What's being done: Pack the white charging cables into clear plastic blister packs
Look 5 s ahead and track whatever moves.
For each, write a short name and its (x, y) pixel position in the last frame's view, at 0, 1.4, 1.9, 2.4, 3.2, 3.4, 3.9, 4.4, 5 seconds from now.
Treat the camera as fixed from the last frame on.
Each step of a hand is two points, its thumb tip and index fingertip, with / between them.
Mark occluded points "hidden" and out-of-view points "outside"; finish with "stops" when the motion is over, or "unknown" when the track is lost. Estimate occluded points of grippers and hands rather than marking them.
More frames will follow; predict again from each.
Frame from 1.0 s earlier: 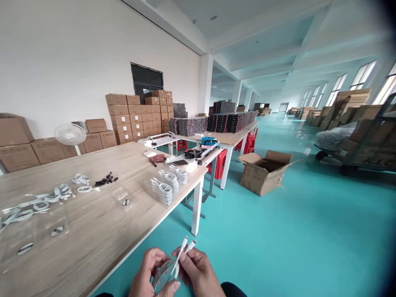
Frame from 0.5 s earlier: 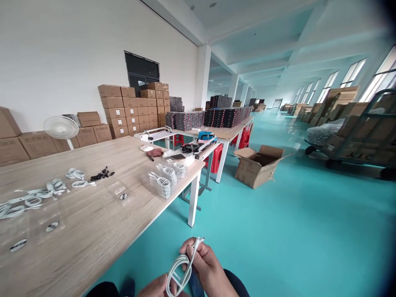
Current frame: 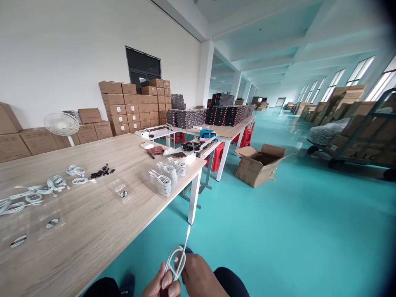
coiled white charging cable: (176, 262) hidden hidden (196, 264) (171, 282) (167, 287) (168, 279) (166, 281) (166, 289)
clear plastic blister pack: (121, 191) (121, 191) (135, 206) (171, 260) (167, 273) (162, 274) (162, 271) (158, 270) (161, 276)
left hand: (162, 261)/(161, 287) (141, 206)/(142, 204) (148, 223)/(156, 218) unknown

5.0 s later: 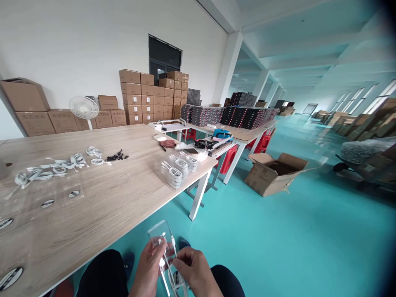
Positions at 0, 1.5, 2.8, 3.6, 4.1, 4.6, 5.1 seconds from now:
coiled white charging cable: (170, 271) (172, 262) (173, 275) (168, 258) (163, 271) (168, 276) (171, 278)
clear plastic blister pack: (167, 258) (166, 256) (170, 260) (167, 252) (163, 258) (170, 266) (172, 267)
left hand: (166, 236)/(166, 240) (164, 232)/(161, 235) (175, 239)/(173, 243) (166, 235)/(164, 225) (168, 243)/(165, 238) (174, 249)/(171, 255) (176, 250)/(174, 257)
right hand: (174, 259)/(177, 265) (179, 270)/(177, 277) (176, 265)/(180, 269) (169, 290)/(168, 270) unknown

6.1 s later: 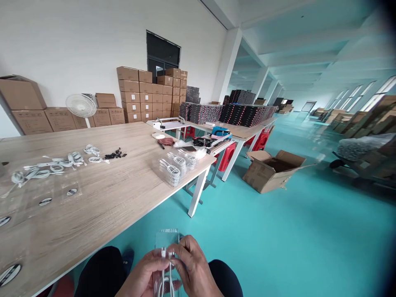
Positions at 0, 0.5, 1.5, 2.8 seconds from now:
clear plastic blister pack: (166, 266) (167, 268) (163, 270) (163, 259)
left hand: (171, 256)/(172, 252) (176, 270)/(174, 259) (172, 282)/(171, 262) (169, 254)/(173, 238)
right hand: (172, 256)/(164, 245) (178, 258)/(173, 258) (173, 266)/(174, 279) (170, 253)/(165, 231)

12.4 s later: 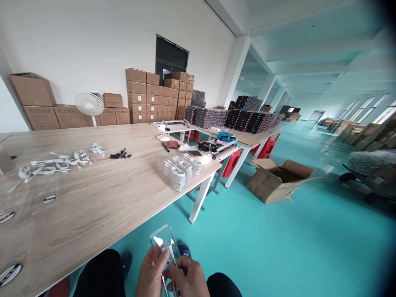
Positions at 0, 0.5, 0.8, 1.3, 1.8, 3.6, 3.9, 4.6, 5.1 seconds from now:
coiled white charging cable: (171, 268) (172, 270) (169, 269) (170, 261) (170, 265) (174, 271) (174, 276) (174, 286) (173, 288)
clear plastic blister pack: (167, 257) (166, 258) (163, 257) (165, 253) (166, 255) (166, 259) (168, 264) (172, 271) (168, 270)
left hand: (170, 245)/(165, 251) (167, 244)/(165, 253) (167, 243)/(162, 248) (165, 235)/(162, 242) (167, 241)/(166, 238) (163, 238)/(162, 240) (169, 240)/(166, 244) (179, 245)/(176, 254) (176, 249)/(171, 252)
right hand: (167, 258)/(170, 275) (167, 256)/(173, 274) (167, 260)/(170, 272) (172, 258)/(170, 259) (171, 254)/(169, 256) (184, 275)/(189, 269) (180, 293)/(182, 281) (181, 270)/(180, 253) (171, 275)/(169, 257)

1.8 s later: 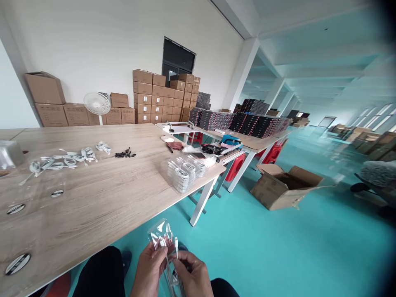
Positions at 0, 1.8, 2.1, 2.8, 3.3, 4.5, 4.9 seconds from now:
coiled white charging cable: (171, 266) (175, 273) (175, 278) (175, 287) (173, 289) (168, 277) (165, 289)
clear plastic blister pack: (167, 256) (167, 260) (170, 265) (173, 272) (169, 271) (167, 264) (166, 277)
left hand: (169, 241)/(168, 239) (165, 239)/(164, 240) (171, 241)/(168, 245) (181, 247)/(177, 255) (178, 250)/(172, 253) (172, 254)/(171, 241) (173, 268)/(172, 260)
right hand: (173, 255)/(170, 257) (185, 277)/(190, 271) (181, 295)/(182, 283) (182, 272)/(181, 255) (172, 276)/(170, 258) unknown

